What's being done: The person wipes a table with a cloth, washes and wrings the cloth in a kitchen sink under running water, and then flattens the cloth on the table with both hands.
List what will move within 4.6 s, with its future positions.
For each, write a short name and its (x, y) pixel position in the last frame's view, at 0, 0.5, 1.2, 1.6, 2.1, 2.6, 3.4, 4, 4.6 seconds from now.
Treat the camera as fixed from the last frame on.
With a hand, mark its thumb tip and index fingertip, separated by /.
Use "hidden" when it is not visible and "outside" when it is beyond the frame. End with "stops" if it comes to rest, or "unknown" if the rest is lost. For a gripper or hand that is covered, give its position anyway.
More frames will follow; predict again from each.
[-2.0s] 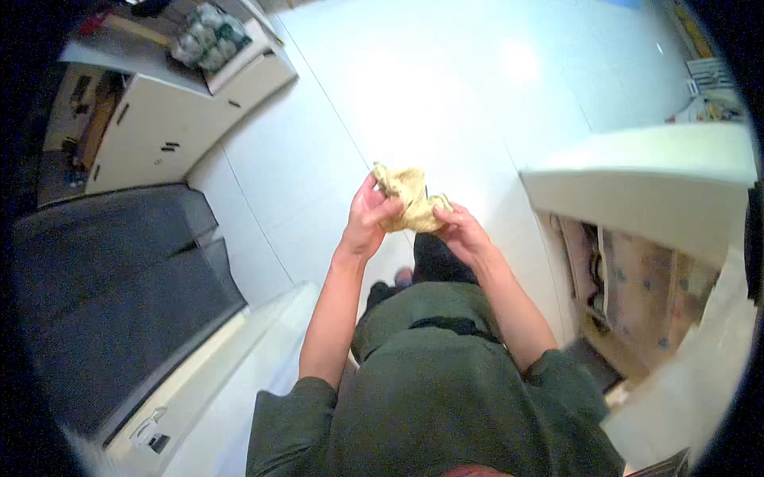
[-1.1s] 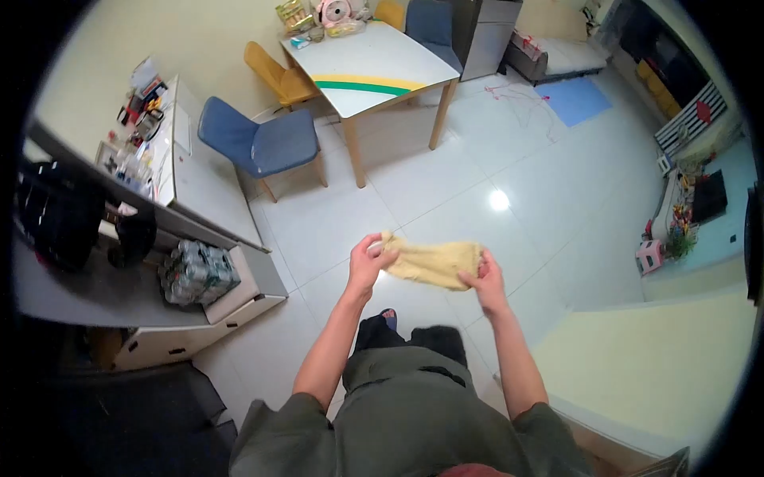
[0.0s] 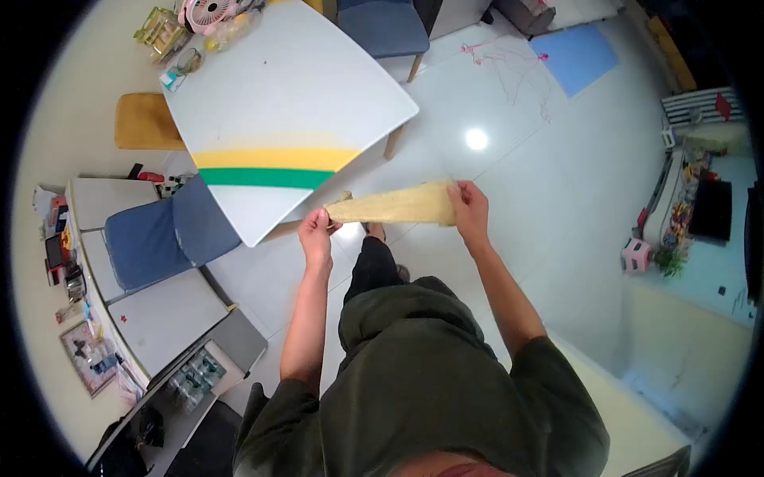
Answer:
yellow cloth: (400, 206) (380, 123) (370, 107) (332, 54) (292, 24) (295, 40) (346, 78) (312, 149) (310, 112)
left hand: (323, 208)/(332, 208) (339, 153)/(337, 157) (426, 282)/(430, 285) (402, 237)/(405, 241) (461, 171)/(465, 175) (498, 136)/(502, 138) (532, 129)/(533, 129) (530, 117)/(531, 117) (510, 107)/(511, 107)
right hand: (451, 188)/(449, 187) (415, 105)/(429, 88) (361, 98)/(377, 80) (321, 51)/(325, 35) (282, 29)/(276, 19) (289, 51)/(279, 40) (359, 85)/(338, 82) (324, 169)/(304, 166) (321, 116)/(303, 120)

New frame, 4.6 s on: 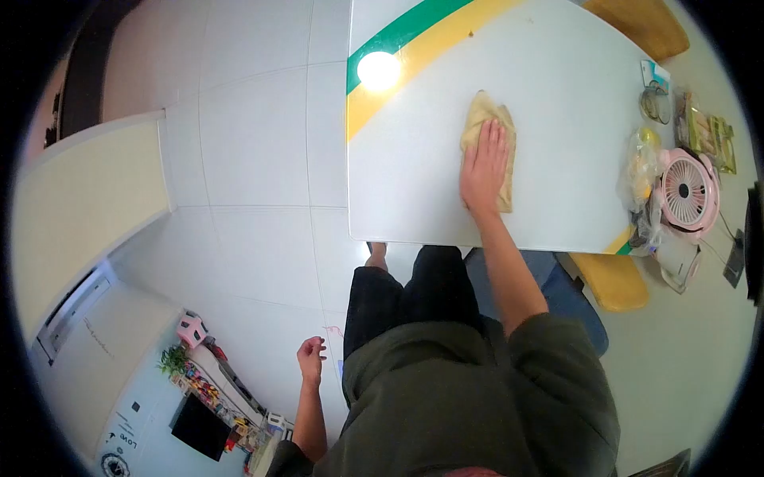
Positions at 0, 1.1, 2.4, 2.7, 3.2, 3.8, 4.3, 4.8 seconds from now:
yellow cloth: (489, 141) (364, 194) (525, 125) (610, 119) (492, 34) (504, 91) outside outside
left hand: (318, 339)/(320, 339) (313, 350)/(315, 347) (351, 287)/(349, 289) (328, 312)/(327, 314) (342, 332)/(341, 332) (324, 323)/(326, 323) (224, 277)/(228, 279) (238, 264)/(242, 265)
right hand: (469, 147)/(488, 123) (337, 224)/(347, 195) (511, 142)/(523, 111) (608, 115)/(625, 112) (471, 30)/(484, 9) (477, 100)/(500, 81) outside (390, 21)/outside

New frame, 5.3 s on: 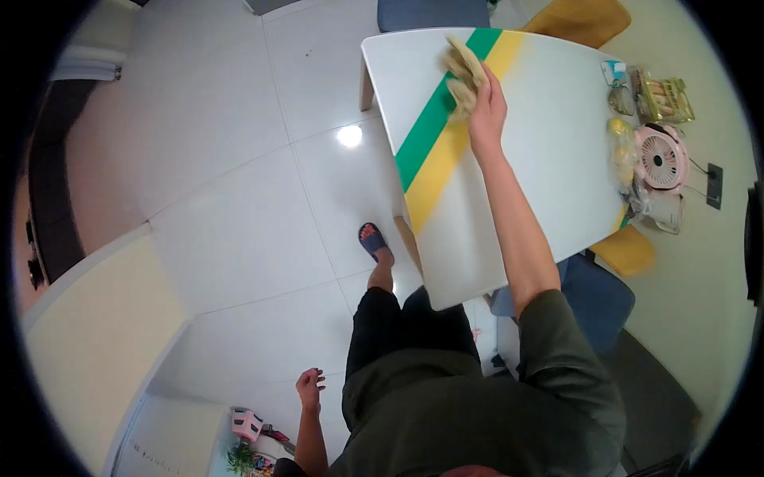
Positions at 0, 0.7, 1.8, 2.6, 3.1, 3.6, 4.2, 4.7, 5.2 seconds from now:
yellow cloth: (464, 79) (456, 179) (599, 65) (588, 58) (467, 53) (442, 46) (546, 61) (504, 83) (428, 73)
left hand: (315, 369)/(318, 370) (314, 346)/(316, 346) (416, 168)/(396, 178) (422, 164)/(404, 175) (416, 168)/(402, 176) stops
right hand: (484, 80)/(480, 64) (455, 210)/(451, 182) (591, 67)/(598, 61) (577, 54)/(584, 47) (477, 72)/(466, 51) (411, 48)/(416, 24) (525, 64)/(535, 50) (516, 101)/(507, 84) (433, 100)/(422, 77)

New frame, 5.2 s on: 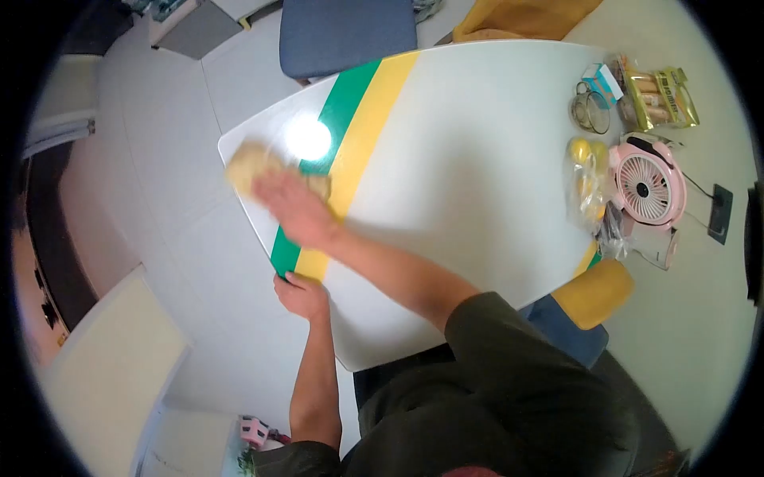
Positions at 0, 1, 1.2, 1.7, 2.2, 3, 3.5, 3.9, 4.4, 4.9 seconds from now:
yellow cloth: (267, 176) (487, 70) (559, 61) (298, 127) (552, 74) (559, 54) (241, 157) (475, 119) (316, 291) (377, 283)
left hand: (287, 272)/(281, 271) (288, 272)/(283, 271) (287, 271)/(282, 272) (288, 272)/(283, 271) (287, 272)/(281, 272) (287, 271)/(281, 270) (288, 272)/(281, 274) (287, 275)/(282, 273) (265, 326)/(268, 318) (261, 391)/(262, 389)
right hand: (278, 207)/(259, 186) (484, 84)/(483, 67) (543, 62)/(556, 52) (290, 162)/(285, 131) (536, 78)/(549, 66) (541, 53)/(557, 48) (241, 188)/(225, 166) (454, 135)/(465, 111) (334, 305)/(317, 288) (365, 314)/(366, 292)

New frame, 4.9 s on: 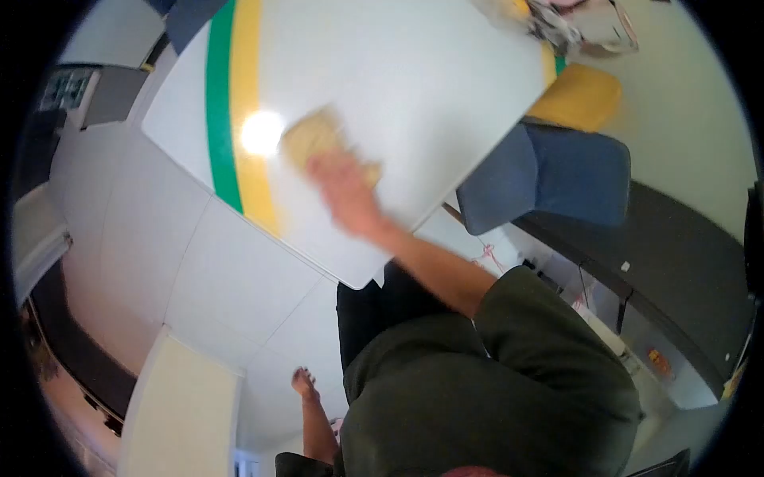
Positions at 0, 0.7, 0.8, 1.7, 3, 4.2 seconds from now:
yellow cloth: (322, 148) (520, 82) (462, 117) (386, 138) (165, 105) (216, 86)
blue chair: (193, 19) (193, 19) (193, 19) (193, 19) (193, 19) outside
left hand: (300, 368)/(301, 366) (328, 376)/(323, 374) (335, 373)/(330, 370) (332, 388)/(329, 385) (100, 297)/(103, 296) unknown
right hand: (329, 190)/(315, 161) (496, 96)/(505, 76) (443, 157)/(442, 129) (368, 171)/(371, 138) (172, 139)/(162, 114) (209, 111)/(231, 118)

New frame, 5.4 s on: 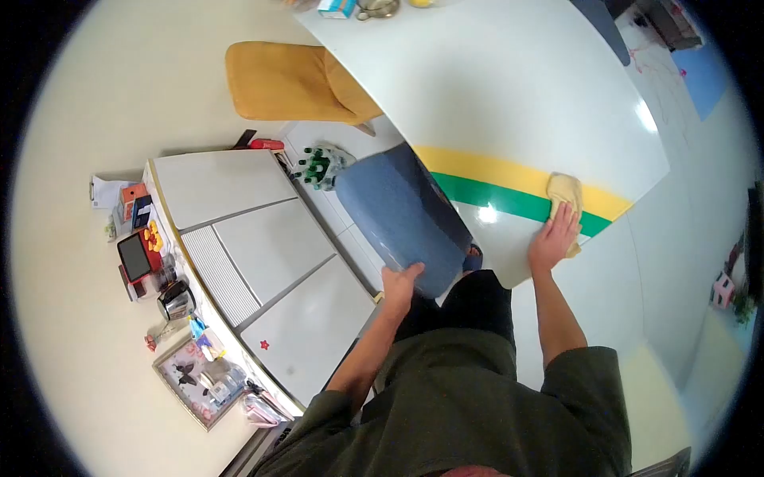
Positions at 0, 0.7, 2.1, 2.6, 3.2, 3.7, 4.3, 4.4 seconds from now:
yellow cloth: (565, 203) (472, 129) (500, 150) (284, 150) hidden hidden hidden hidden
blue chair: (403, 221) (434, 194) stops
yellow chair: (304, 83) (305, 83) (357, 81) stops
shrink-wrapped pack of green bottles: (322, 167) (322, 167) (322, 167) (317, 169) (333, 175) (327, 172) (301, 149) (299, 146)
left hand: (422, 264)/(410, 257) (234, 86)/(251, 94) (287, 194)/(285, 192) (303, 180)/(299, 186) (316, 186)/(316, 188) (308, 183)/(308, 185) (283, 159)/(281, 162) (279, 151)/(277, 155)
right hand: (551, 221)/(564, 203) (475, 137)/(498, 132) (513, 145)/(537, 149) (301, 168)/(307, 165) (329, 156)/(337, 151) (328, 152)/(330, 148) (306, 131)/(308, 129) (304, 128)/(307, 125)

